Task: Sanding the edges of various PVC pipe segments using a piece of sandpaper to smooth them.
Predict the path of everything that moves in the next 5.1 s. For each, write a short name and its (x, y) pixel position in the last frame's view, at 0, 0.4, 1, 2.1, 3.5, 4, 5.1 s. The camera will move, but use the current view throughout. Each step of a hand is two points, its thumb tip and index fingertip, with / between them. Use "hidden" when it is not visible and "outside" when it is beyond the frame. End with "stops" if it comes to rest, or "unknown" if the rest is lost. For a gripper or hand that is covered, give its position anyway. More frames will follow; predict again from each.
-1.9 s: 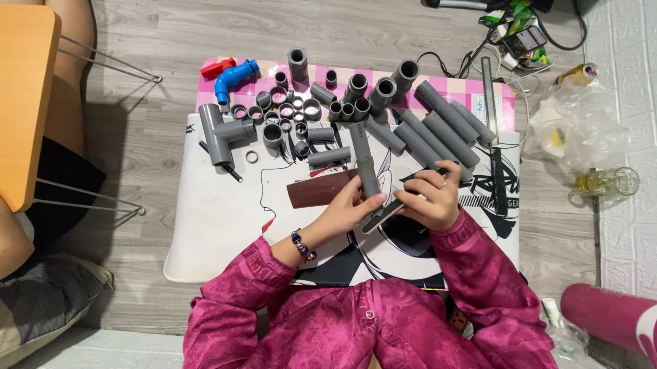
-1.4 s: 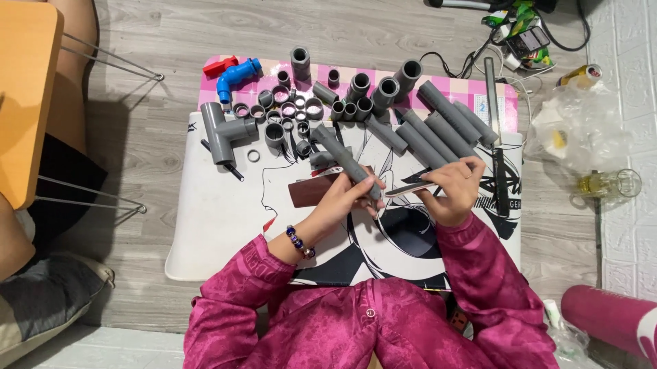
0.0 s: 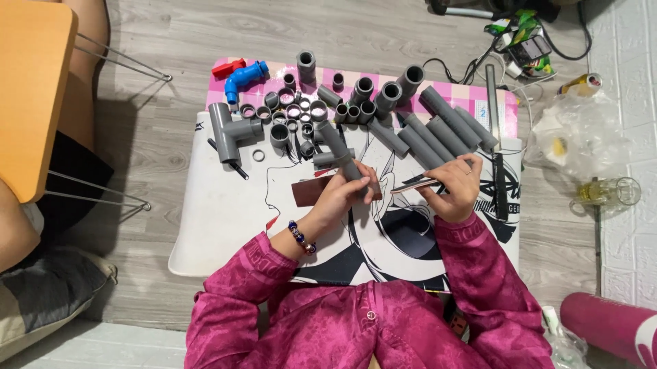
gray PVC pipe with angled end: (341, 154) (337, 146) (350, 156) (354, 160) (354, 174) (352, 173) (362, 166)
long black sanding file: (423, 183) (416, 186) (412, 189) (417, 182) (402, 189) stops
left hand: (365, 176)/(365, 174) (353, 166)/(359, 163) (371, 178)/(373, 168) (373, 182)/(372, 161) (387, 199)/(372, 185) (388, 199)/(371, 185) (399, 186)/(385, 177)
right hand: (413, 186)/(423, 174) (405, 191)/(412, 178) (402, 193)/(408, 180) (418, 176)/(416, 175) (400, 188)/(403, 181) stops

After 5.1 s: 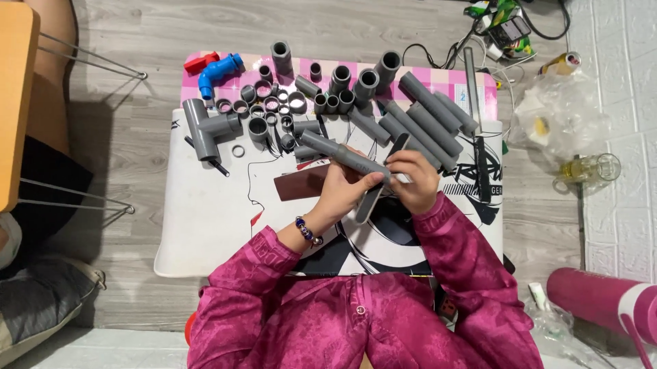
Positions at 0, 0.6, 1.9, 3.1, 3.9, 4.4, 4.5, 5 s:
gray PVC pipe with angled end: (345, 156) (335, 148) (339, 153) (332, 150) (298, 131) (240, 73) (255, 62) (341, 92)
long black sanding file: (382, 178) (476, 149) (466, 150) (401, 146) (446, 118) (471, 110) (440, 128) (407, 119)
left hand: (382, 174)/(368, 166) (365, 160)/(349, 157) (369, 170)/(351, 161) (362, 161)/(355, 146) (339, 147)/(331, 129) (297, 94)/(285, 69) (311, 84)/(298, 57) (378, 120)/(372, 80)
right hand: (385, 178)/(385, 165) (473, 140)/(479, 138) (450, 146)/(475, 142) (372, 165)/(386, 144) (436, 109)/(454, 108) (454, 125)/(469, 104) (429, 142)/(440, 120) (398, 121)/(407, 112)

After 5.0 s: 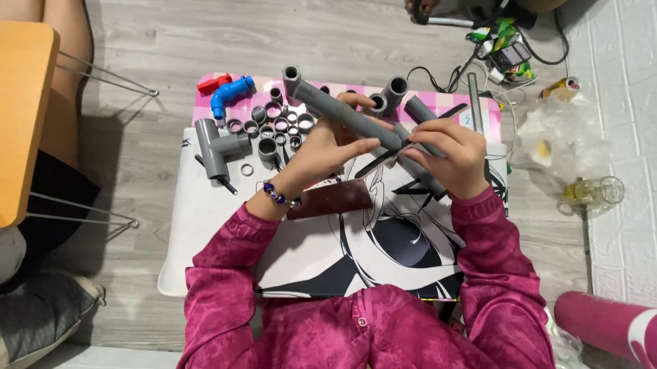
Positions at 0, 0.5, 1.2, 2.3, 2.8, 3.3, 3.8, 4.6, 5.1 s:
gray PVC pipe with angled end: (348, 116) (349, 120) (356, 121) (379, 106) (375, 109) (364, 99) (354, 117) (360, 123) (356, 110)
long black sanding file: (411, 140) (416, 128) (424, 135) (402, 167) (426, 136) (469, 117) (409, 144) (397, 161) (432, 134)
left hand: (383, 142)/(377, 104) (377, 137)/(369, 106) (379, 141)/(369, 102) (377, 146)/(369, 99) (378, 151)/(374, 113) (372, 141)/(367, 106) (378, 144)/(370, 117) (386, 146)/(376, 119) (374, 139)/(366, 105)
right hand: (403, 142)/(411, 134) (390, 141)/(404, 132) (403, 135)/(405, 133) (406, 156)/(408, 158) (421, 134)/(420, 137) (461, 113)/(473, 116) (408, 136)/(415, 134) (397, 155)/(405, 154) (431, 129)/(433, 131)

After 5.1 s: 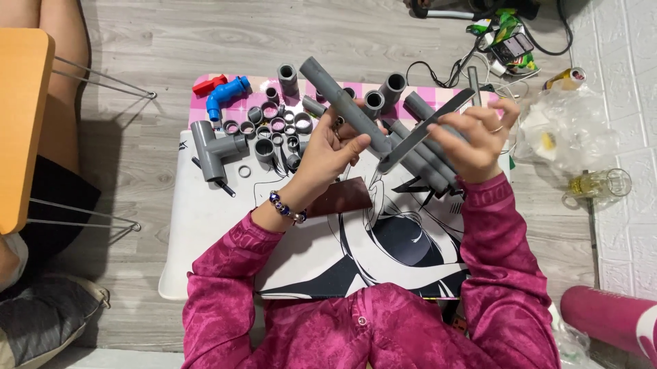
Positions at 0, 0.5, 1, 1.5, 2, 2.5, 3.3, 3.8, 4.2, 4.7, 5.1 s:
gray PVC pipe with angled end: (347, 107) (352, 114) (345, 109) (348, 127) (349, 125) (345, 125) (351, 130) (348, 122) (350, 122) (351, 119) (347, 112)
long black sanding file: (427, 129) (425, 126) (495, 82) (412, 125) (397, 147) (399, 143) (409, 134) (407, 135) (409, 137) (405, 144) (422, 127)
left hand: (367, 137)/(358, 101) (376, 146)/(368, 111) (369, 138)/(356, 106) (379, 146)/(368, 122) (377, 145)/(365, 123) (375, 144)/(363, 124) (379, 151)/(373, 129) (371, 145)/(365, 101) (372, 147)/(366, 107) (374, 146)/(370, 110) (364, 140)/(343, 84)
right hand: (425, 125)/(428, 126) (422, 118)/(419, 129) (490, 78)/(495, 82) (411, 117)/(417, 119) (396, 140)/(401, 140) (399, 136)/(407, 133) (410, 129)/(417, 124) (406, 129)/(414, 126) (411, 130)/(416, 128) (404, 137)/(411, 133) (422, 122)/(430, 123)

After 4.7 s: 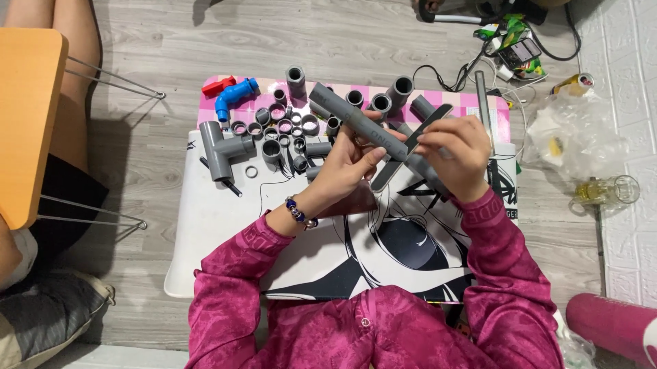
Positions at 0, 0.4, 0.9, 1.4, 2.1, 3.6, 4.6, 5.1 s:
gray PVC pipe with angled end: (359, 122) (355, 115) (303, 94) (300, 92) (311, 99) (374, 120) stops
long black sanding file: (411, 147) (428, 131) (439, 120) (409, 123) (362, 237) (426, 156) (434, 151) (429, 150)
left hand: (381, 148)/(377, 114) (372, 142)/(353, 88) (307, 103)/(307, 93) (304, 94)/(319, 105) (317, 107)/(322, 104) (379, 154)/(378, 105) (378, 156)/(374, 104) (381, 158)/(368, 100)
right hand: (411, 140)/(417, 136) (427, 126)/(435, 128) (444, 122)/(441, 123) (422, 144)/(408, 126) (388, 219)/(373, 224) (471, 142)/(467, 129) (468, 126)/(487, 123) (464, 118)/(473, 122)

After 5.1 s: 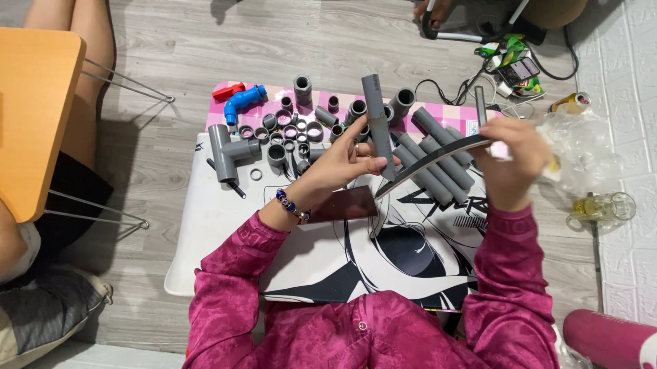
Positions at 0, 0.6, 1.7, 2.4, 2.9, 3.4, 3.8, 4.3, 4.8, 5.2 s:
gray PVC pipe with angled end: (379, 127) (379, 125) (378, 125) (376, 124) (383, 125) (378, 125) (375, 125) (354, 117) (356, 136) (354, 140)
long black sanding file: (432, 156) (414, 166) (435, 153) (410, 167) (418, 162) (424, 159) (425, 158) (517, 127) (419, 155) (420, 153)
left hand: (385, 162)/(374, 104) (385, 161)/(374, 107) (381, 162)/(381, 113) (384, 159)/(372, 106) (382, 164)/(389, 136) (384, 162)/(393, 136) (383, 161)/(391, 136) (373, 148)/(376, 121) (382, 158)/(380, 137) (384, 160)/(380, 140)
right hand: (467, 124)/(476, 129) (450, 137)/(453, 142) (467, 130)/(488, 129) (454, 136)/(453, 140) (444, 139)/(462, 135) (452, 134)/(473, 132) (456, 132)/(474, 129) (510, 121)/(508, 124) (441, 137)/(445, 120) (447, 132)/(454, 120)

